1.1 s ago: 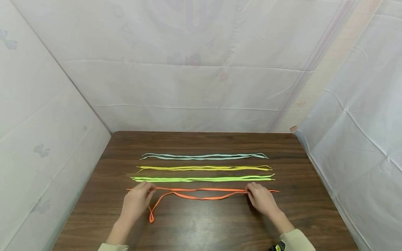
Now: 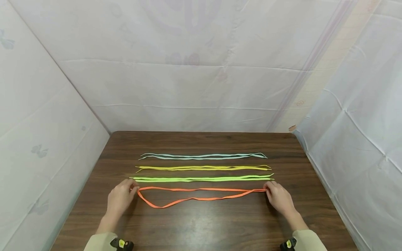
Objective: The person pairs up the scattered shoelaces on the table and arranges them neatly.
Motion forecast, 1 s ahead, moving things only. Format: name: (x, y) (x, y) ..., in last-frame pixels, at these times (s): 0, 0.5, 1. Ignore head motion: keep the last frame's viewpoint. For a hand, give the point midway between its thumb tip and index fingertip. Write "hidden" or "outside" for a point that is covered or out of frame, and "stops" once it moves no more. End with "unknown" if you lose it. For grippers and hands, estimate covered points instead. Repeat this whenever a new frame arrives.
orange shoelace: (200, 199) (201, 194) (202, 191)

